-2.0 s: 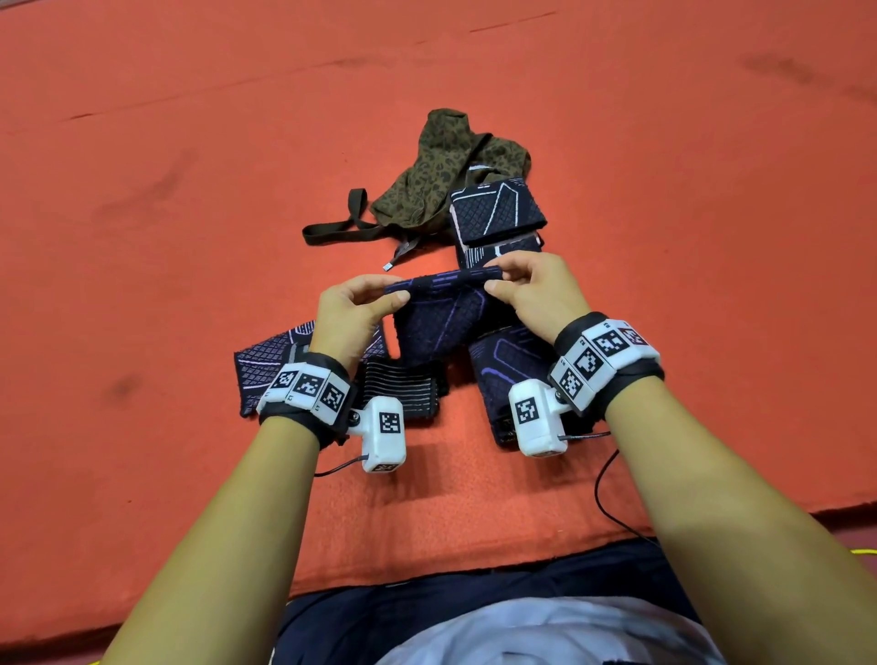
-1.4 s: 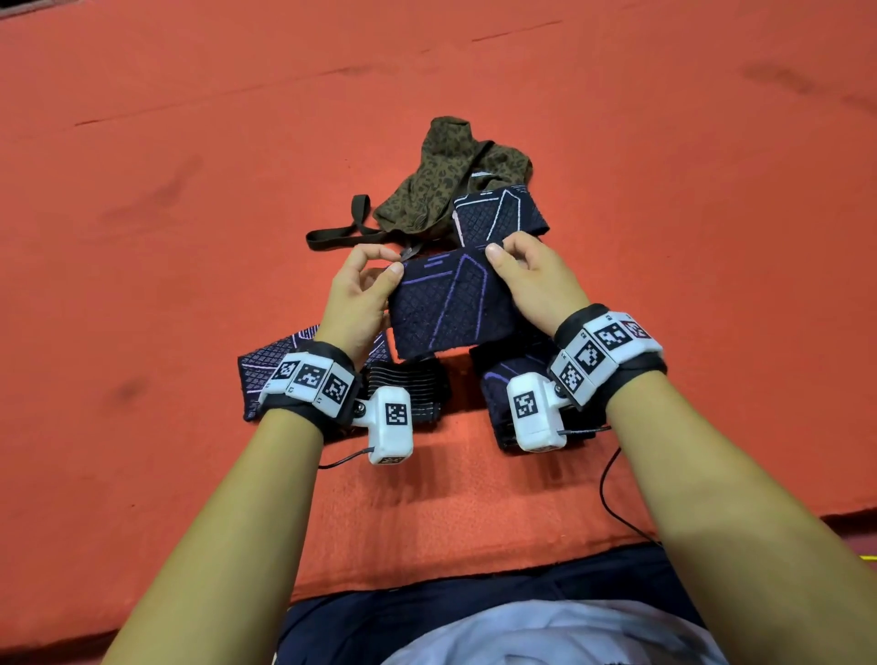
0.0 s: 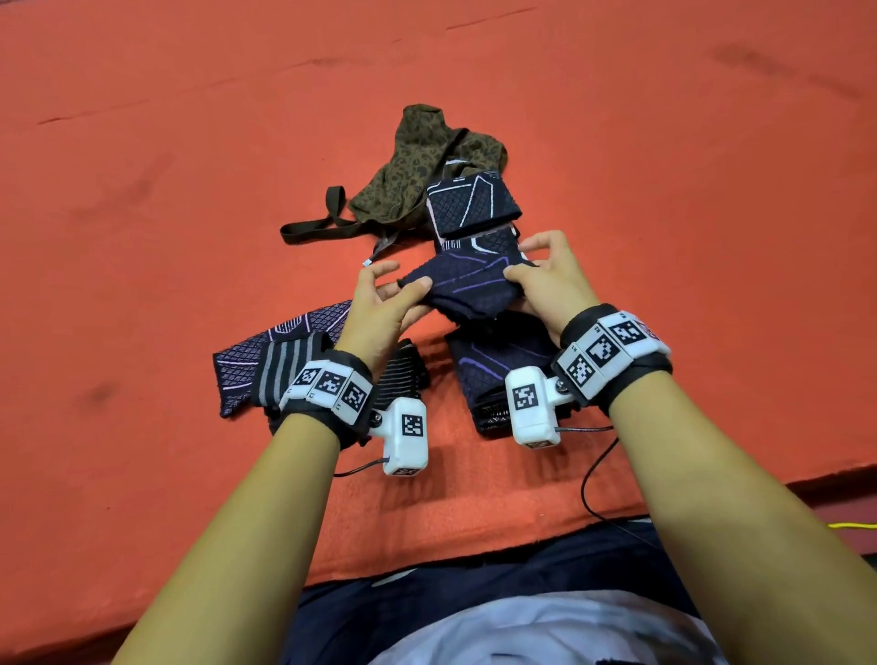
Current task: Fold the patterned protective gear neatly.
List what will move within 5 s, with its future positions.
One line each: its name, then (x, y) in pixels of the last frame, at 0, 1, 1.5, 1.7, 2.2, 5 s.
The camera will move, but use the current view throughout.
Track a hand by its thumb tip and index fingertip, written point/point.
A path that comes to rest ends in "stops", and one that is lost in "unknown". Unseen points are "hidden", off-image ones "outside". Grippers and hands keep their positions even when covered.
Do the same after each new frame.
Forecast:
navy sleeve with purple lines: (469, 280) (486, 252) (480, 260) (482, 261) (479, 269) (485, 244)
black sleeve with pink lattice pattern: (278, 350) (278, 350) (278, 350) (278, 350) (278, 350) (331, 305)
left hand: (424, 282)/(402, 267) (459, 277)/(467, 236) (467, 295)/(459, 250) (465, 299)/(462, 254) (470, 304)/(465, 258) (255, 307)/(253, 307)
right hand: (506, 274)/(516, 252) (523, 269)/(508, 249) (505, 264)/(491, 231) (497, 296)/(496, 240) (495, 291)/(492, 244) (337, 284)/(348, 281)

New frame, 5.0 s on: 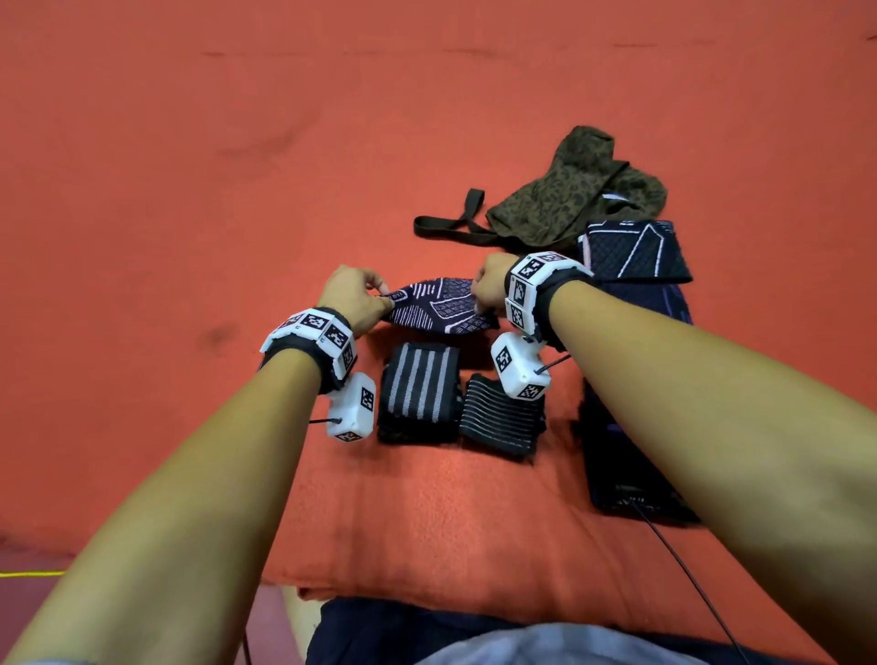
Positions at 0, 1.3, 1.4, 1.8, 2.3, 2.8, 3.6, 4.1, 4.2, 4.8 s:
black sleeve with pink lattice pattern: (437, 306) (599, 359) (605, 359) (644, 325) (602, 378) (601, 381) (610, 364) (656, 363) (660, 368) (658, 417)
left hand: (391, 302)/(390, 301) (572, 414)/(567, 364) (572, 402)/(569, 379) (611, 364)/(623, 356) (548, 375)/(564, 339) (587, 324)/(590, 336) (577, 305)/(577, 313) (602, 286)/(613, 291) (603, 296)/(616, 303) (612, 365)/(600, 377)
right hand: (477, 301)/(484, 298) (641, 353)/(648, 329) (641, 355)/(645, 335) (622, 369)/(615, 384) (619, 388)/(625, 402) (636, 383)/(632, 373) (678, 347)/(691, 350) (748, 318)/(724, 326) (731, 336)/(721, 330) (711, 395)/(696, 380)

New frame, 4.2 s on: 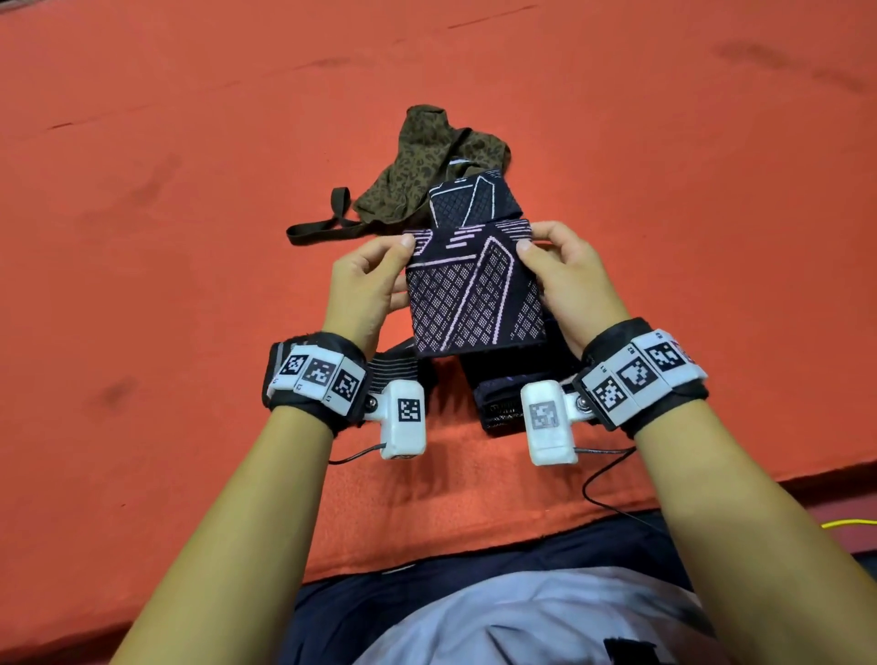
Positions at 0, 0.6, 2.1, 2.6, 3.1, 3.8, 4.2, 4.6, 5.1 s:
black sleeve with pink lattice pattern: (474, 288) (507, 334) (504, 347) (507, 345) (508, 336) (418, 293) (376, 261) (370, 239) (380, 277)
stack of folded dark sleeves: (510, 385) (510, 385) (510, 385) (510, 385) (533, 403) (415, 373) (377, 328) (373, 292) (389, 326)
left hand: (411, 242)/(425, 245) (460, 302)/(453, 315) (500, 343)/(478, 309) (498, 337)/(478, 353) (492, 330)/(491, 345) (385, 288)/(401, 312) (344, 260)/(358, 281) (352, 246)/(359, 262) (370, 288)/(367, 295)
right hand: (518, 244)/(509, 242) (543, 302)/(532, 294) (509, 335)/(514, 298) (521, 330)/(543, 358) (513, 330)/(528, 338) (436, 297)/(448, 312) (381, 258)/(398, 280) (375, 236)/(401, 258) (402, 279)/(440, 281)

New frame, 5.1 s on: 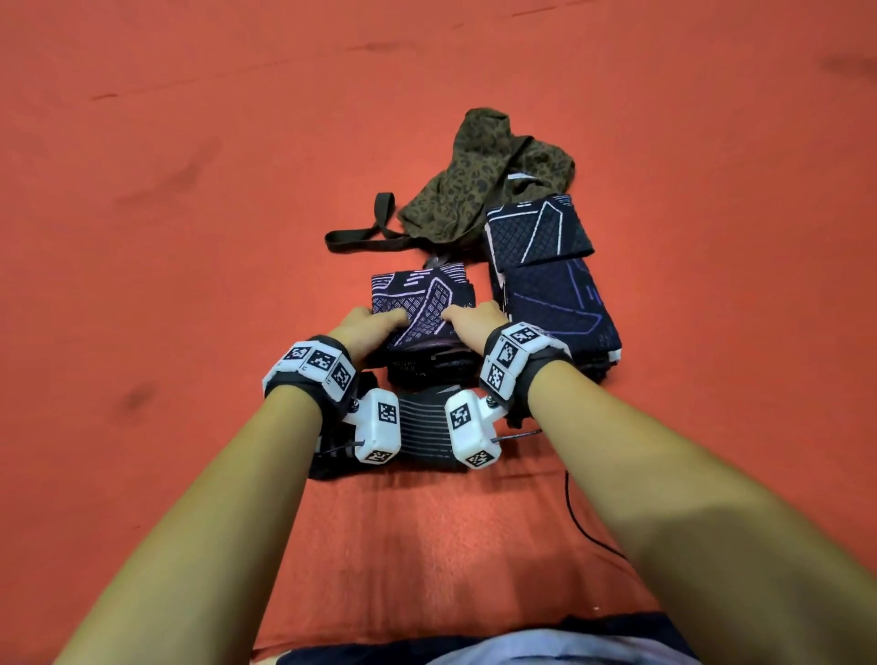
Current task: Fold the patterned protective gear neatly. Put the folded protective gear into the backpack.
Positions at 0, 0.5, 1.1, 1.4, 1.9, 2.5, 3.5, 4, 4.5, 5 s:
olive leopard-print bag: (480, 177) (480, 177) (480, 177) (480, 177) (480, 177) (481, 174) (491, 155) (462, 126) (414, 82) (367, 49)
left hand: (413, 322)/(408, 327) (404, 326)/(383, 304) (407, 303)/(407, 293) (432, 246)/(428, 235) (435, 233)/(430, 232) (434, 260)/(432, 250) (424, 189)/(431, 175) (410, 80)/(415, 59) outside outside
right hand: (448, 312)/(487, 314) (467, 319)/(478, 318) (476, 299)/(484, 293) (478, 242)/(487, 235) (460, 232)/(468, 214) (474, 246)/(471, 232) (463, 203)/(463, 185) (460, 54)/(464, 39) outside outside

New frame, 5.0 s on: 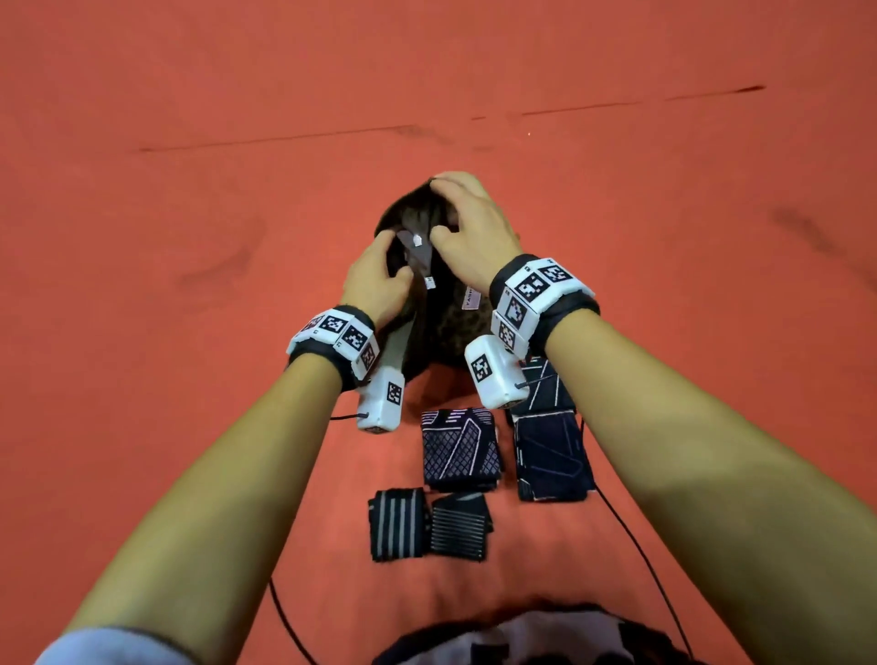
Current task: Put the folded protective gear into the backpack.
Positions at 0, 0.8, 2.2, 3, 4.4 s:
olive leopard-print bag: (434, 281) (400, 388) (352, 437) (343, 435) (353, 420)
left hand: (406, 273)/(405, 242) (334, 340)/(334, 302) (300, 427)/(306, 411) (321, 440)/(302, 419) (367, 458)/(368, 454)
right hand: (441, 234)/(435, 189) (462, 441)/(455, 402) (389, 407)/(387, 382) (384, 426)/(383, 401) (385, 414)/(378, 418)

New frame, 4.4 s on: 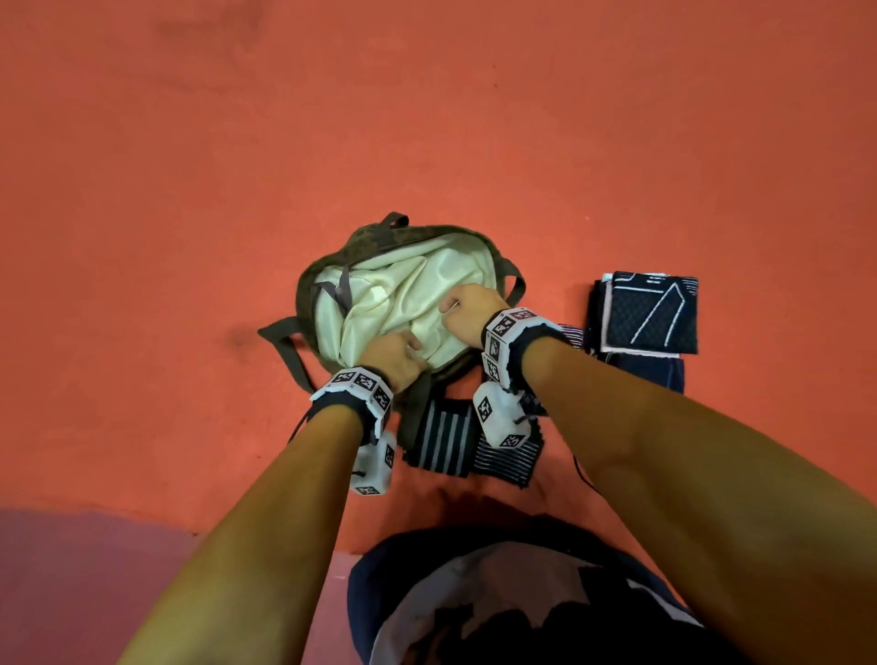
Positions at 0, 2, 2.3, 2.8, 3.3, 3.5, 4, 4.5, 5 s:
black wraps with wide gray stripes: (443, 437) (438, 432) (434, 416) (420, 325) (438, 289) (442, 284) (452, 282) stops
left hand: (419, 357)/(417, 350) (444, 428)/(423, 416) (447, 407)/(415, 382) (419, 317)/(384, 295) (438, 286)/(401, 260) (453, 284)/(413, 256) (449, 270)/(437, 263) (449, 277)/(438, 268) (444, 280)/(429, 259)
right hand: (455, 314)/(443, 316) (458, 424)/(452, 432) (440, 416)/(447, 409) (430, 337)/(435, 326) (437, 294)/(448, 294) (456, 293)/(461, 303) (449, 271)/(456, 287) (468, 286)/(470, 295) (469, 300)/(474, 293)

